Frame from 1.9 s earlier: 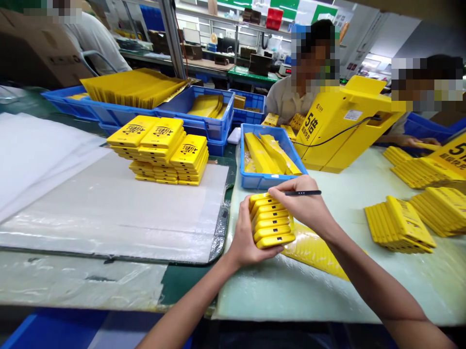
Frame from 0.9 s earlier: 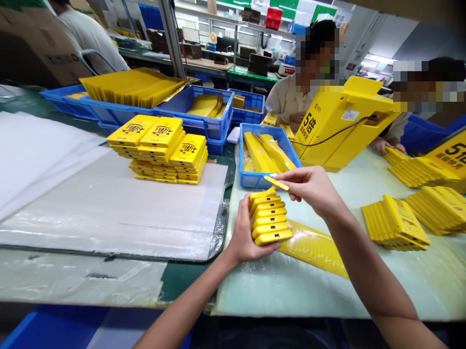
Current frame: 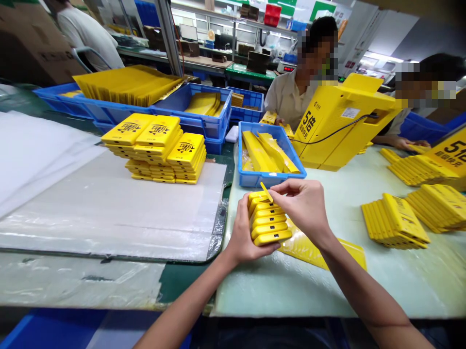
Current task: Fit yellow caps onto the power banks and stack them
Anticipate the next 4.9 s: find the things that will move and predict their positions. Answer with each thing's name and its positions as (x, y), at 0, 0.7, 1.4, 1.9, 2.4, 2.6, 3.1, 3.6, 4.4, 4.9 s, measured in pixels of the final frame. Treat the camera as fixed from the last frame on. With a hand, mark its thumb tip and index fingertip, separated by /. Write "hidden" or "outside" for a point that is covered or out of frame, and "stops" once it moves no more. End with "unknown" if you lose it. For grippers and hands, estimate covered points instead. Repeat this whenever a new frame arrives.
thin yellow cap strip: (267, 192) (267, 186) (273, 190) (268, 195) (270, 202) (269, 205) (266, 207) hidden hidden hidden
right hand: (270, 191)/(268, 194) (265, 190)/(271, 199) (279, 186)/(269, 185) (282, 190)/(285, 190) (280, 201)/(283, 195) (278, 201)/(280, 195) (274, 203)/(279, 200) (264, 188)/(257, 185) (279, 191)/(272, 187) (279, 192)/(267, 186)

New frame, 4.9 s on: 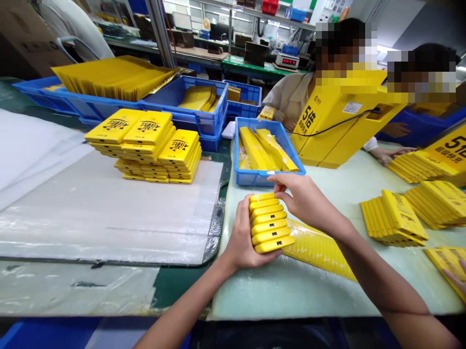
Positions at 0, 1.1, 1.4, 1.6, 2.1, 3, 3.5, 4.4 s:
right hand: (278, 192)/(264, 186) (267, 192)/(265, 191) (268, 192)/(265, 189) (267, 192)/(263, 190) (264, 190)/(268, 187) (264, 197)/(263, 199) (273, 205)/(270, 207) (258, 204)/(265, 205)

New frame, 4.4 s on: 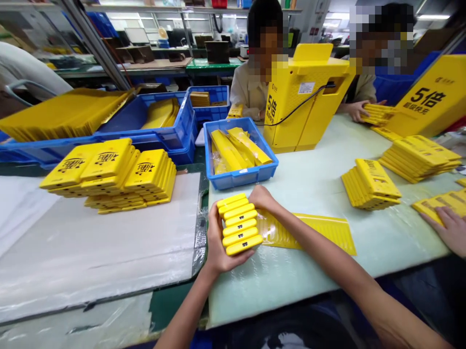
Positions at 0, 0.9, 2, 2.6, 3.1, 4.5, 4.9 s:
stack of yellow power banks: (240, 224) (243, 225) (243, 223) (242, 224) (229, 231) stops
thin yellow cap strip: hidden (271, 213) (236, 224) (234, 232) hidden hidden hidden
left hand: (253, 252)/(219, 201) (261, 248)/(219, 205) (262, 247)/(222, 204) (262, 249)/(222, 205) (251, 253)/(207, 209) (249, 261)/(209, 209) (248, 262)/(208, 210)
right hand: (242, 205)/(249, 204) (245, 210)/(248, 226) (244, 218)/(248, 217) (240, 226)/(242, 225) (227, 193)/(213, 191) (251, 225)/(249, 226) (251, 224)/(247, 226)

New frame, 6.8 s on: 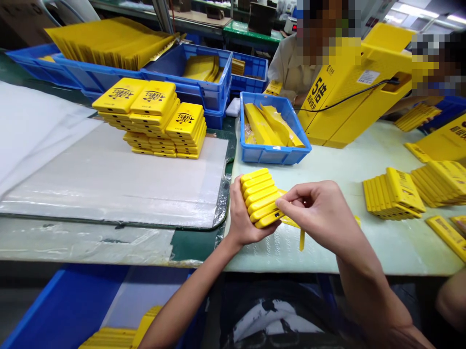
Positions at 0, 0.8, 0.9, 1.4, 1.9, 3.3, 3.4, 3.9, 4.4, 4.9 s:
thin yellow cap strip: (302, 238) (275, 214) (271, 218) (272, 217) (271, 216) hidden hidden hidden hidden hidden
right hand: (276, 204)/(277, 216) (283, 211)/(282, 203) (282, 214)/(281, 207) (282, 210)/(281, 207) (275, 190)/(277, 156) (264, 200)/(271, 207) (263, 201)/(269, 209) (278, 190)/(279, 199) (283, 182)/(287, 192) (277, 183)/(279, 188)

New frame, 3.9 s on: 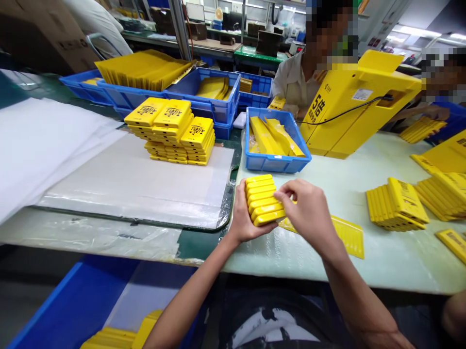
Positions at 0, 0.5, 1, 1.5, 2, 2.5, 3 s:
right hand: (277, 194)/(278, 202) (281, 187)/(284, 196) (275, 188)/(277, 192) (259, 191)/(261, 197) (279, 181)/(280, 189) (281, 168)/(283, 175) (274, 168)/(273, 172)

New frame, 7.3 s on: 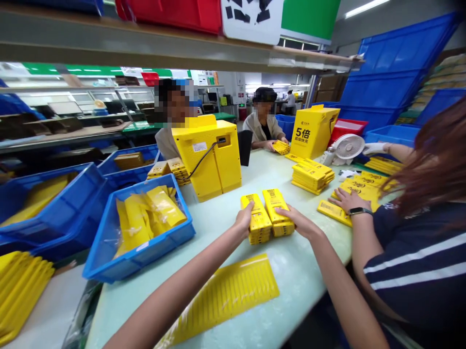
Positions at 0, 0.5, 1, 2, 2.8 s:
stack of yellow power banks: (256, 217) (263, 210) (272, 202) stops
stack of yellow power banks: (278, 211) (286, 195) stops
clear sheet of yellow cap strips: (222, 298) (222, 298) (222, 298) (224, 321) (233, 320)
right hand: (275, 207)/(272, 203) (282, 191)/(278, 193) (275, 224)/(273, 218) (268, 298)/(268, 303) (266, 287)/(254, 276)

